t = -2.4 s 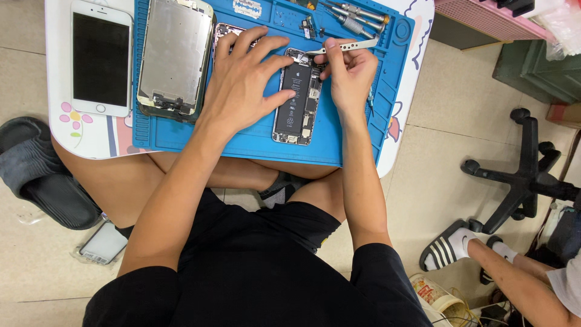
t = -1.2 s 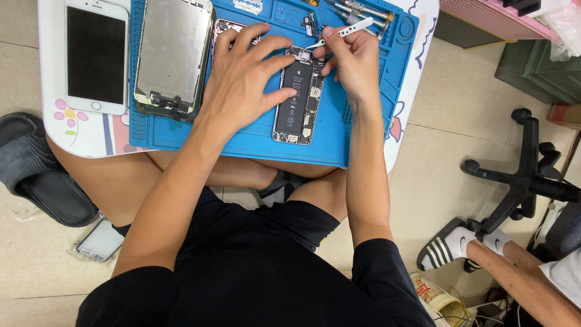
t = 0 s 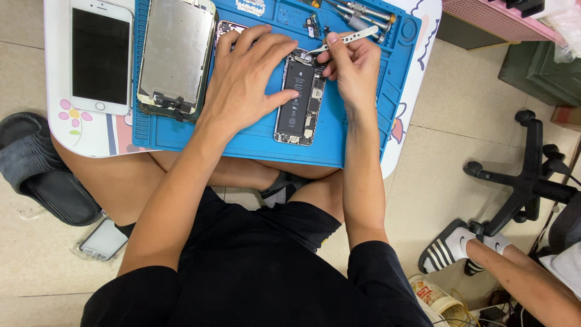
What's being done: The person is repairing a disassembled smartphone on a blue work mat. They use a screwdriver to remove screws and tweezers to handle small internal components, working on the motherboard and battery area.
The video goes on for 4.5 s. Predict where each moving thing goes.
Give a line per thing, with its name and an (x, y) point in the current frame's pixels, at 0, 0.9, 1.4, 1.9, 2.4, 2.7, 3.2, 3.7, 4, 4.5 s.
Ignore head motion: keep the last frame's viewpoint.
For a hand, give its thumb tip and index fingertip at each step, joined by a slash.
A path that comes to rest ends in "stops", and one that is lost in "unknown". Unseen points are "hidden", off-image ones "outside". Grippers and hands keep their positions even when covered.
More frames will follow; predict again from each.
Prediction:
silver curved tweezers: (345, 40) (344, 39) (351, 40) (370, 38) (370, 37) (368, 36) (367, 35) (370, 34) stops
small silver metal bracket: (303, 60) (303, 60) (297, 81) stops
left hand: (295, 96)/(295, 43) (293, 88)/(291, 57) (293, 87)/(292, 61) (294, 86)/(291, 71) (289, 79)/(291, 57) (290, 80)/(290, 66) (287, 54)/(283, 60) (300, 61)/(311, 64) (294, 61)/(303, 57) (302, 70)/(309, 74)
right hand: (331, 35)/(324, 42) (332, 33)/(323, 43) (339, 34)/(330, 39) (362, 31)/(353, 31) (362, 30)/(351, 30) (358, 29)/(347, 30) (360, 28)/(348, 28) (362, 27)/(352, 27) stops

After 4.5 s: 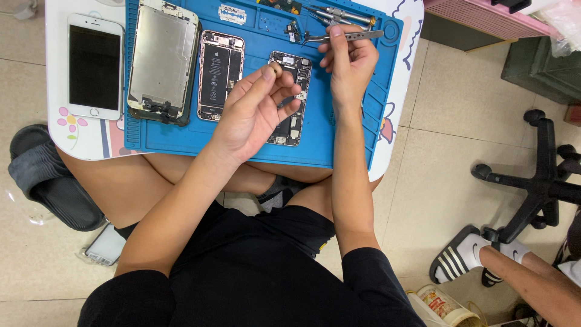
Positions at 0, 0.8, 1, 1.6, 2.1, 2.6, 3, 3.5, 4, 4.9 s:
silver curved tweezers: (345, 36) (343, 36) (344, 37) (342, 36) (343, 38) (321, 60) (311, 68) stops
left hand: (272, 72)/(280, 77) (273, 57)/(277, 61) (252, 22)/(248, 28) (246, 13)/(241, 17) (254, 15)/(247, 16) (261, 62)/(244, 76) (265, 63)/(245, 71) (267, 64)/(246, 72) (267, 66)/(247, 73) (271, 72)/(256, 67)
right hand: (336, 30)/(327, 32) (335, 30)/(326, 32) (335, 30)/(326, 32) (333, 29)/(324, 31) (334, 31)/(325, 32) (302, 60)/(302, 63) (294, 71)/(294, 74) (293, 71)/(295, 76) (291, 70)/(301, 85) (295, 66)/(299, 75)

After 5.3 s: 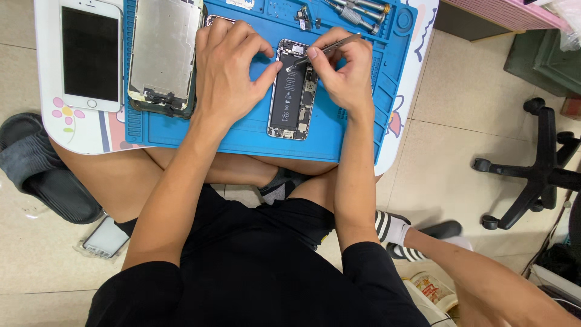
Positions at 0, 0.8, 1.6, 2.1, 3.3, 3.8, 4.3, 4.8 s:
silver curved tweezers: (327, 49) (345, 31) (340, 33) (347, 34) (352, 4) (365, 27) (336, 41) (332, 44)
small silver metal bracket: (290, 68) (295, 54) stops
left hand: (281, 60)/(266, 56) (288, 74)/(286, 62) (288, 76)/(286, 61) (286, 69)/(283, 40) (276, 60)/(276, 40) stops
right hand: (310, 46)/(311, 57) (333, 24)/(329, 32) (325, 26)/(321, 38) (334, 24)/(329, 34) outside/(336, 0) (357, 17)/(353, 14) (326, 30)/(324, 38) (318, 34)/(315, 40)

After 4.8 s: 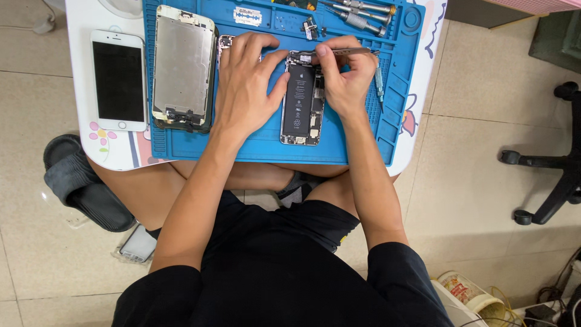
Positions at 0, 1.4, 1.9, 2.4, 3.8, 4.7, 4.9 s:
silver curved tweezers: (336, 53) (349, 83) (349, 91) hidden hidden hidden hidden
light blue precision screwdriver: (379, 84) (379, 84) (394, 58) (336, 34) (306, 42) (297, 45) (292, 40)
right hand: (322, 45)/(319, 50) (355, 92)/(357, 84) (385, 61)/(394, 53) (338, 38)/(365, 14) (312, 48)/(327, 29) (292, 45)/(316, 27) (294, 34)/(310, 24)

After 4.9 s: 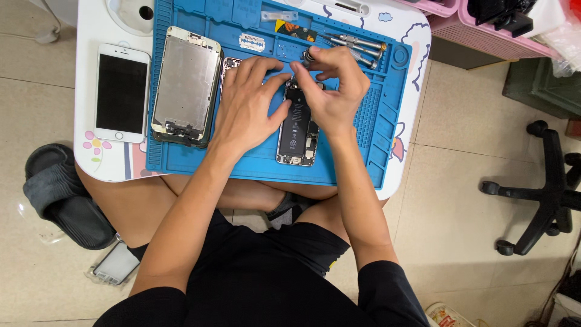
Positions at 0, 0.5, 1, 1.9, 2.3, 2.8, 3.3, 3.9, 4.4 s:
right hand: (297, 63)/(312, 55) (307, 73)/(315, 57) (301, 68)/(317, 55) (291, 81)/(317, 61) (296, 78)/(313, 59) (291, 75)/(310, 57) (296, 69)/(315, 54) (309, 70)/(315, 51) (315, 67)/(316, 52)

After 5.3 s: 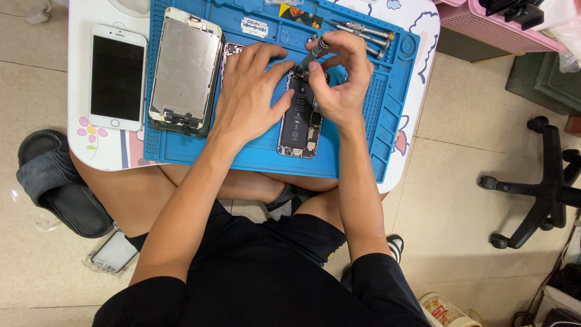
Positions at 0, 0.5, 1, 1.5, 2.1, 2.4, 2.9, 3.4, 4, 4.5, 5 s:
light blue precision screwdriver: (312, 55) (316, 49) (319, 46) (329, 46) (351, 33) (351, 33) (352, 32) (367, 32) (370, 31) (379, 31) (374, 45)
left hand: (291, 89)/(292, 63) (291, 89)/(291, 63) (292, 90)/(291, 61) (291, 89)/(292, 62) (288, 58)/(287, 45) (307, 43)/(306, 30) (303, 39)/(301, 34) (298, 20)/(293, 13) (302, 12)/(302, 6) (294, 69)/(292, 70) (297, 87)/(294, 64)
right hand: (314, 60)/(325, 40) (304, 57)/(329, 33) (308, 54)/(334, 29) (324, 47)/(355, 25) (348, 32)/(378, 30) (349, 31)/(378, 26) (353, 30)/(381, 26) (371, 29)/(396, 29) (373, 28)/(398, 28) (386, 30)/(410, 26) (383, 35)/(414, 12)

